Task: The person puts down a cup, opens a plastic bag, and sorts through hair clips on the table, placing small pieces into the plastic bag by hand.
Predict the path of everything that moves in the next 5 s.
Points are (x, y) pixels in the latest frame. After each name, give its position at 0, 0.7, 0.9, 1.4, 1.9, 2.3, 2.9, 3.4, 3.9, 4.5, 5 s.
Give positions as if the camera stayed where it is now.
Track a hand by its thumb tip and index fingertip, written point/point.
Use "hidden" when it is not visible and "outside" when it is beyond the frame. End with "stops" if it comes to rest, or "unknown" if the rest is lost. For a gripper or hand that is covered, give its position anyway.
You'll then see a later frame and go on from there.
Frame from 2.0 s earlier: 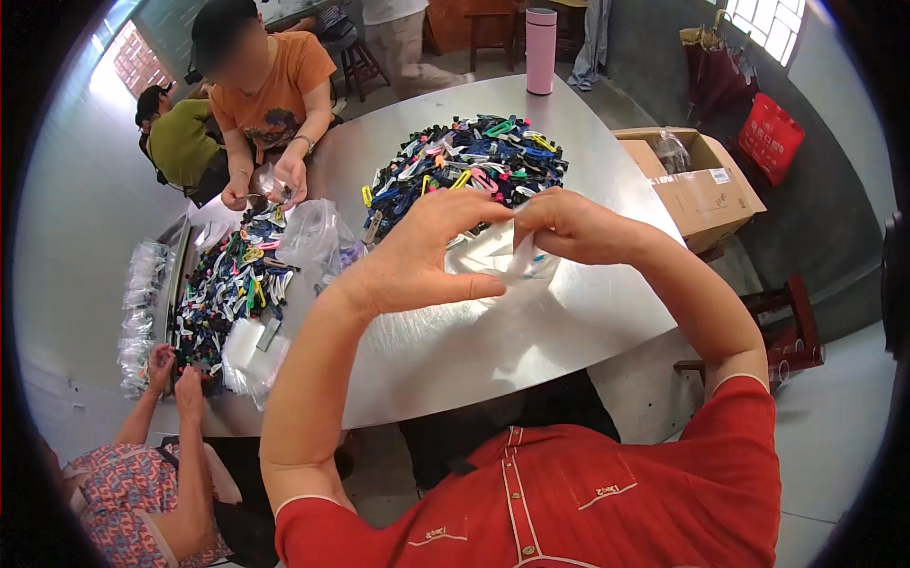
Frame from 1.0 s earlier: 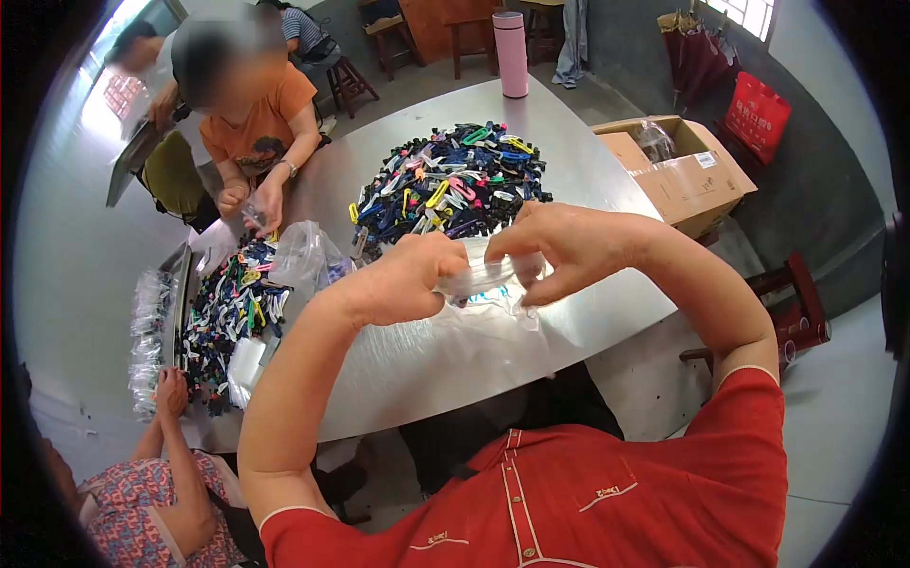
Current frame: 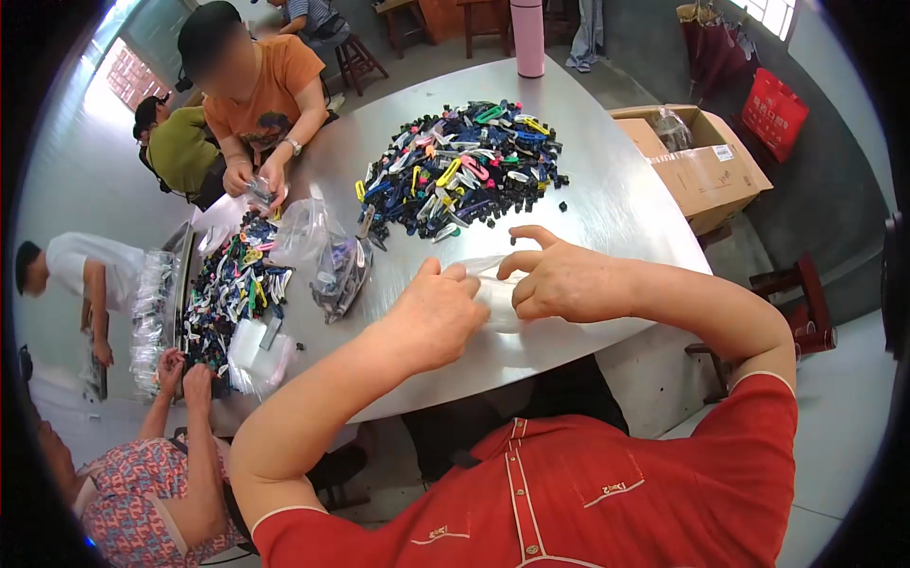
clear plastic bag with rolled rim: (495, 291) (498, 280) (486, 280) (476, 278) (465, 271) (469, 281) (495, 275) (489, 285) (501, 280) (492, 270) (502, 283)
small black claw clip: (563, 206) (563, 206) (563, 206) (563, 206) (563, 206) (563, 206) (563, 206) (526, 194) (472, 266) stops
left hand: (458, 329)/(470, 323) (475, 335)/(481, 315) (466, 330)/(469, 308) (458, 291)/(442, 255) (448, 300)/(437, 259) (449, 295)/(435, 253) (471, 294)/(456, 254) (458, 271)/(455, 251) (471, 281)/(459, 260) (454, 271)/(450, 271) (460, 284)/(458, 281)
right hand: (541, 310)/(539, 317) (544, 307)/(534, 303) (540, 310)/(524, 303) (527, 318)/(510, 289) (499, 283)/(486, 257) (493, 286)/(484, 263) (553, 190)/(560, 181) (532, 198)/(530, 190) (509, 194)/(510, 184) (495, 212)/(495, 200) (489, 218)/(490, 212)

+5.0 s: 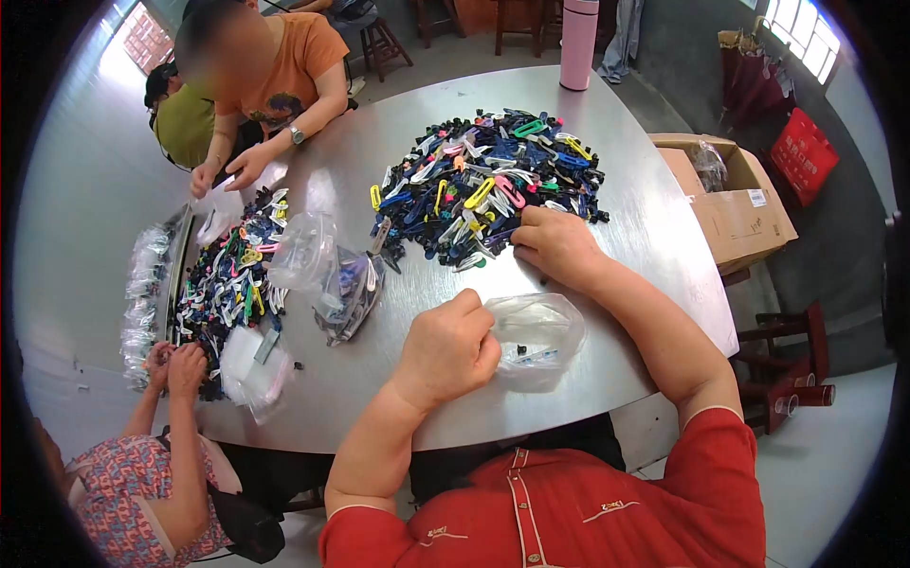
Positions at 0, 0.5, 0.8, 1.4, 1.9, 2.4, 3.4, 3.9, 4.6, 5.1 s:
clear plastic bag with rolled rim: (533, 339) (531, 331) (534, 333) (526, 328) (530, 327) (528, 324) (525, 325) stops
right hand: (521, 253)/(523, 246) (516, 255)/(510, 247) (507, 256)/(503, 248) (514, 255)/(509, 244) (523, 261)/(518, 255) (530, 241)/(528, 234) (534, 268)/(533, 262) (520, 247)/(514, 237) (553, 248)/(550, 241) (536, 268)/(532, 261)

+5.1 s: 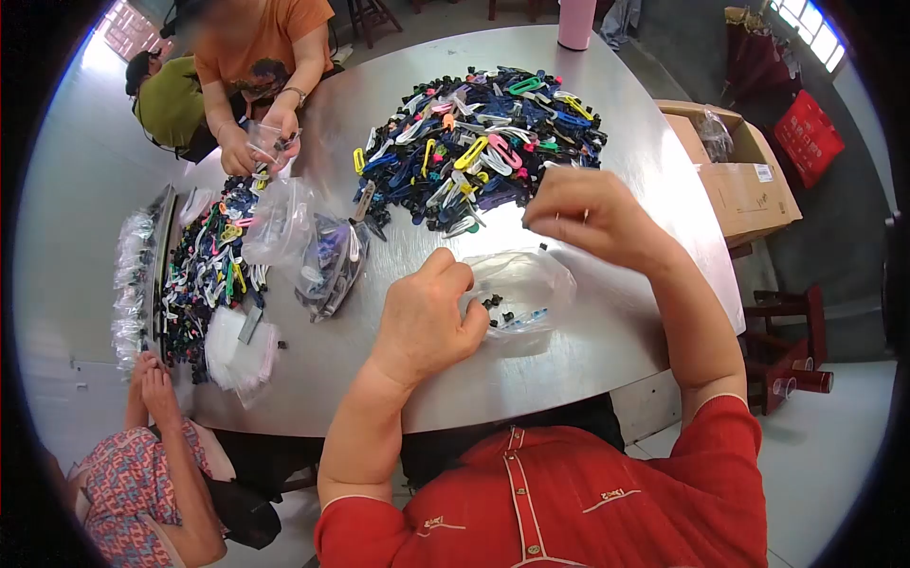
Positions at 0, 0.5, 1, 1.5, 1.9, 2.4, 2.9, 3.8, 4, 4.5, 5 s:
plastic bag filled with dark hair clips: (310, 247) (310, 247) (310, 247) (310, 247) (310, 247) (310, 247) (310, 247) (310, 247) (310, 247) (310, 247) (283, 254)
left hand: (472, 305)/(464, 294) (474, 304)/(464, 294) (475, 305)/(464, 295) (475, 304)/(464, 296) (479, 305)/(465, 298) (479, 303)/(464, 294) (482, 303)/(483, 277) (486, 290)/(471, 257) (465, 293)/(468, 263) (344, 291)/(302, 288) (316, 268)/(289, 263)
right hand: (536, 235)/(531, 227) (557, 215)/(555, 205) (554, 203)/(555, 196) (545, 211)/(542, 204) (535, 210)/(539, 200) (534, 270)/(519, 255) (580, 183)/(584, 176) (553, 268)/(544, 259) (560, 272)/(549, 259) (545, 229)/(539, 218) (545, 210)/(541, 203)

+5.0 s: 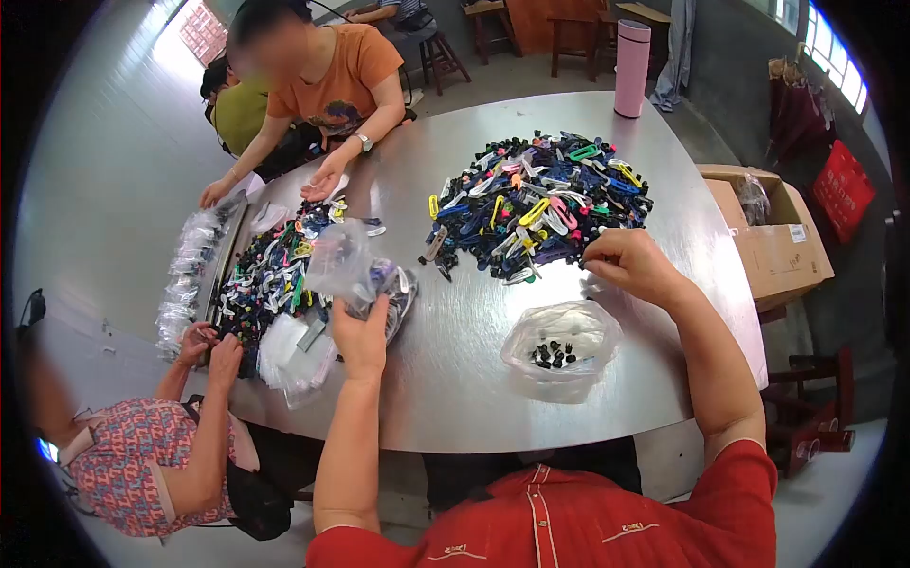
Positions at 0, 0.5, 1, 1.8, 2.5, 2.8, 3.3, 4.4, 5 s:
plastic bag filled with dark hair clips: (360, 277) (422, 213) (419, 236) (417, 240) (425, 211) (620, 161) (696, 183) (702, 192) (709, 189)
left hand: (388, 294)/(362, 286) (451, 244)/(413, 234) (463, 283)/(404, 253) (459, 281)/(416, 254) (458, 292)/(374, 247) (456, 281)/(399, 238) unknown
right hand: (593, 267)/(590, 260) (586, 278)/(585, 270) (588, 272)/(587, 265) (418, 246)/(426, 227) (448, 162)/(447, 148) (647, 107)/(631, 84) (724, 146)/(716, 134) (707, 188)/(705, 182) (599, 219)/(616, 187)

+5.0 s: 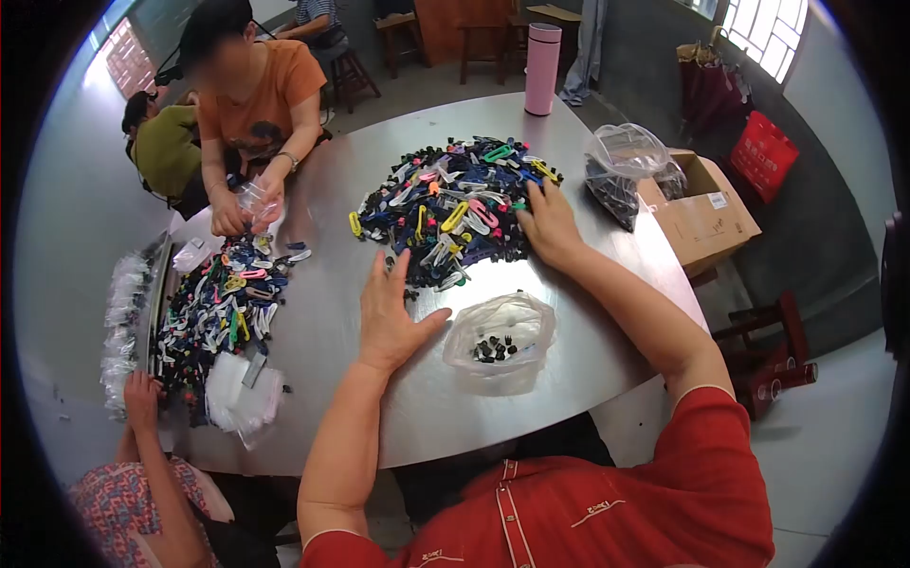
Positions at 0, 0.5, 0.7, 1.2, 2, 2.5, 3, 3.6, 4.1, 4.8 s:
left hand: (443, 311)/(402, 252) (469, 280)/(452, 228) (434, 291)/(414, 244) (403, 283)/(401, 262) (385, 299)/(383, 292) (364, 309)/(354, 281) (484, 339)/(484, 325) (393, 328)/(389, 321) (419, 330)/(414, 323) (400, 324)/(396, 312)
right hand: (519, 214)/(532, 182) (500, 265)/(485, 227) (513, 257)/(499, 224) (507, 263)/(498, 234) (510, 257)/(504, 221) (518, 238)/(519, 210) (521, 234)/(521, 210) (521, 234)/(522, 212) (521, 234)/(523, 198) (521, 236)/(522, 203)

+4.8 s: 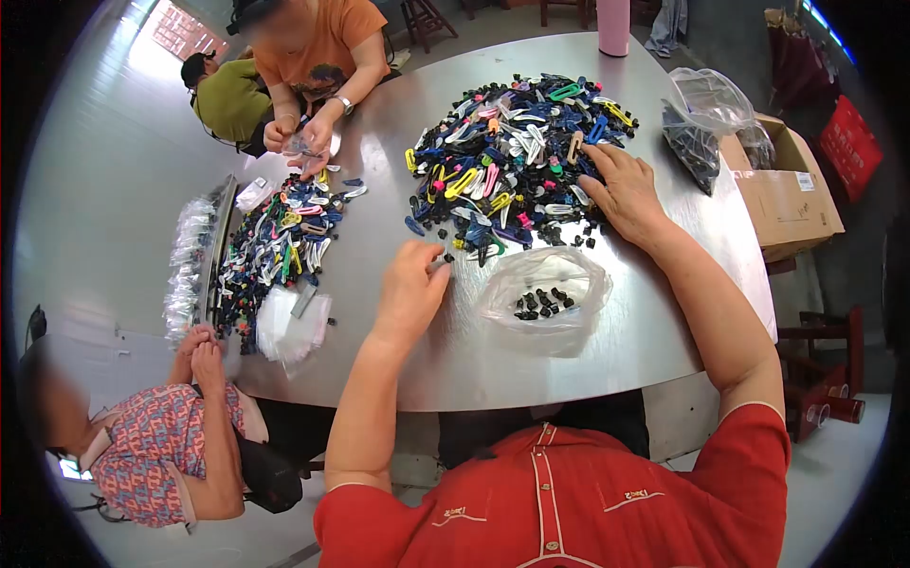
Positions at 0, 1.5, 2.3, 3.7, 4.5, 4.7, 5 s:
left hand: (443, 266)/(440, 253) outside outside (426, 254)/(429, 245) (519, 272)/(507, 254) (467, 265)/(456, 248) (434, 283)/(434, 271)

